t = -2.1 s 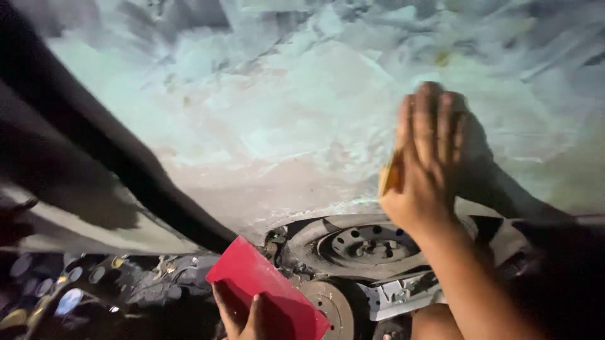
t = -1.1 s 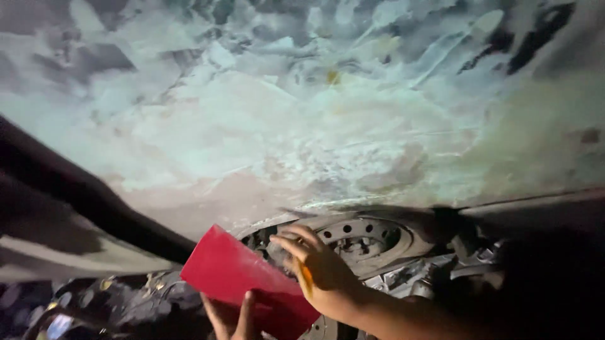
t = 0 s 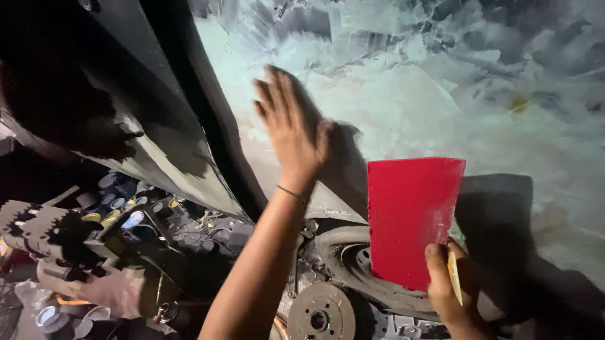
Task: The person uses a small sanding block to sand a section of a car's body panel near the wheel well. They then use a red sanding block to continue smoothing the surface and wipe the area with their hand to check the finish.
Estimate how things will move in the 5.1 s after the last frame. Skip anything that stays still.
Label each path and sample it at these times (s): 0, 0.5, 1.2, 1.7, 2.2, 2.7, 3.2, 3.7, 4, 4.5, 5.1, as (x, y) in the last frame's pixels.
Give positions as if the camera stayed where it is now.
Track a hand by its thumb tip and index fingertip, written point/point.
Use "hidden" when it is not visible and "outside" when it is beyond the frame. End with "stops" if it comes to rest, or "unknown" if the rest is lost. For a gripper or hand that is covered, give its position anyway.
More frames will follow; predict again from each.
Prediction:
red rectangular sanding board: (412, 221) (398, 296) (462, 227) (464, 214) (463, 218) (475, 202) (491, 181) (488, 212) (488, 201) (480, 187) (391, 155)
yellow-handled putty knife: (455, 276) (442, 305) (573, 257) (576, 253) (586, 253) outside outside outside outside outside (473, 130)
left hand: (328, 121)/(285, 78) (347, 277)/(344, 251) (389, 209)/(371, 197) (391, 192)/(380, 188) (392, 204)/(382, 204) (391, 188)/(380, 186) (394, 169)/(383, 169) (406, 214)/(397, 220) (404, 213)/(393, 221) (393, 211)/(383, 223) (334, 188)/(328, 202)
right hand: (433, 248)/(436, 269) (426, 301)/(422, 265) (553, 243)/(558, 239) (538, 230)/(565, 229) (550, 229)/(542, 247) (576, 211)/(580, 208) (602, 190)/outside (578, 209)/(579, 228) (581, 194)/(589, 200) (558, 166)/(568, 177) (440, 127)/(471, 159)

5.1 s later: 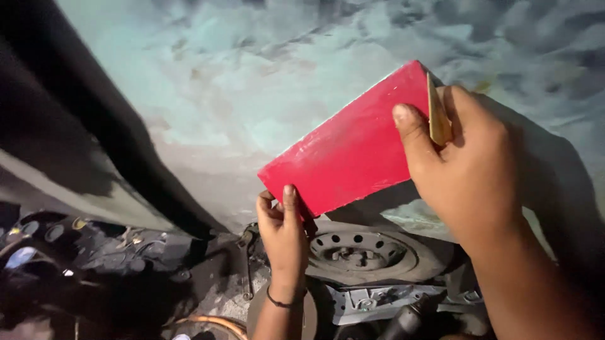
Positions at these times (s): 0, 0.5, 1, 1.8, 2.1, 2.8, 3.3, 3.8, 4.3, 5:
red rectangular sanding board: (348, 146) (254, 115) (191, 101) (383, 205) (376, 204) (368, 201) (368, 199) (383, 206) (392, 221) (397, 222)
yellow-handled putty knife: (437, 113) (303, 72) (206, 44) (469, 205) (459, 216) (451, 215) (455, 216) (468, 228) (476, 239) (478, 240)
left hand: (286, 189)/(281, 205) (210, 164)/(216, 176) (165, 155)/(177, 167) (310, 211)/(301, 206) (309, 200)/(296, 193) (306, 196)/(295, 193) (302, 194)/(288, 190) (321, 202)/(309, 196) (335, 216)/(324, 213) (342, 217)/(331, 222)
right hand: (402, 112)/(437, 146) (288, 75)/(319, 95) (218, 52)/(234, 66) (444, 192)/(447, 189) (435, 202)/(435, 212) (431, 199)/(430, 206) (422, 198)/(429, 208) (453, 212)/(445, 220) (457, 223)/(454, 236) (459, 227)/(459, 240)

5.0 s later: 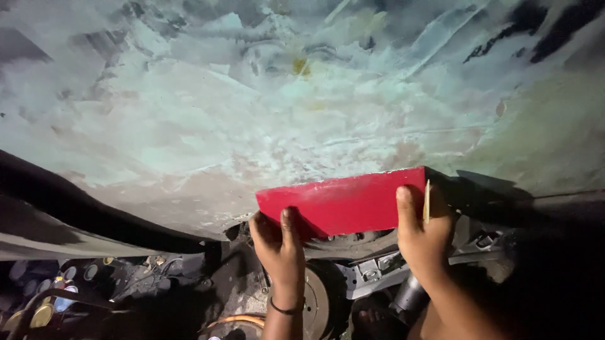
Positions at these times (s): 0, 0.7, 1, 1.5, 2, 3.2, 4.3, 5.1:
red rectangular sanding board: (342, 203) (340, 202) (319, 182) (265, 189) (203, 180) (202, 173) (198, 170) (196, 175)
yellow-handled putty knife: (426, 202) (427, 200) (418, 176) (348, 182) (274, 178) (291, 169) (288, 171) (275, 166)
left hand: (286, 212)/(280, 218) (282, 212)/(269, 210) (247, 191)/(234, 188) (191, 198)/(180, 195) (130, 191)/(126, 190) (108, 180)/(111, 183) (100, 174)/(109, 173) (109, 188)/(113, 189)
right hand: (403, 193)/(410, 205) (398, 192)/(411, 185) (384, 165)/(416, 151) (322, 178)/(334, 174) (250, 171)/(255, 162) (259, 160)/(270, 142) (258, 154)/(267, 137) (247, 159)/(253, 136)

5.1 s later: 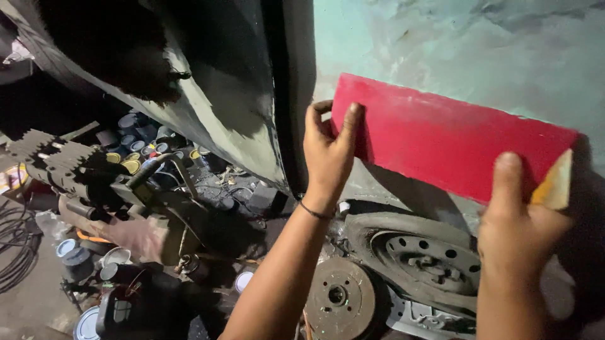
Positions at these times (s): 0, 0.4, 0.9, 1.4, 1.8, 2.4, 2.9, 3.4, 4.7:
red rectangular sanding board: (446, 144) (452, 72) (461, 36) (466, 75) (475, 78) (490, 37) (378, 251) (372, 337) (361, 268)
yellow-handled putty knife: (554, 184) (579, 109) (586, 96) (597, 126) outside outside (419, 260) (381, 311) (476, 275)
left hand: (355, 109)/(340, 111) (341, 33)/(323, 37) outside (349, 30)/(329, 44) (362, 29)/(342, 46) outside/(336, 2) (332, 244)/(319, 219) (345, 290)/(345, 286) (324, 283)/(325, 280)
right hand: (515, 159)/(547, 141) (530, 85)/(571, 63) (549, 55)/(541, 63) (553, 89)/(562, 89) (570, 98)/(571, 97) (595, 50)/(598, 51) (407, 258)/(408, 246) (376, 332)/(400, 328) (448, 281)/(493, 310)

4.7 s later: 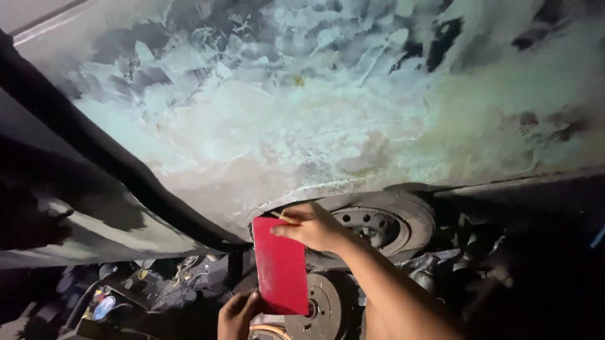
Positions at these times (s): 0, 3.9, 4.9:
red rectangular sanding board: (281, 266) (257, 280) (224, 289)
yellow-handled putty knife: (283, 217) (248, 306) (220, 310)
left hand: (256, 295)/(260, 293) (243, 302)/(241, 291) (214, 303)/(223, 293)
right hand: (273, 230)/(301, 231) (166, 149)/(146, 94) (177, 189)/(137, 160)

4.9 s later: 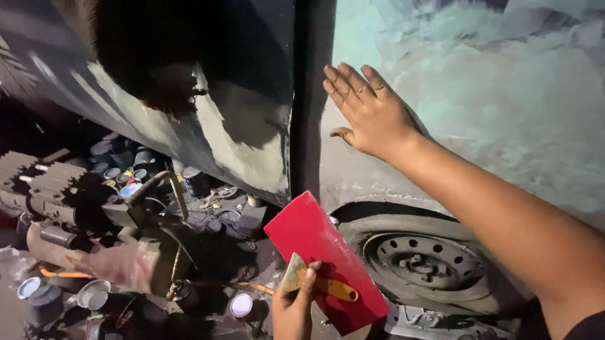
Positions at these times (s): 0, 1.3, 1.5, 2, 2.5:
right hand: (330, 132)/(323, 79) (450, 51)/outside (478, 33)/outside (453, 79)/outside (442, 175)/(458, 126)

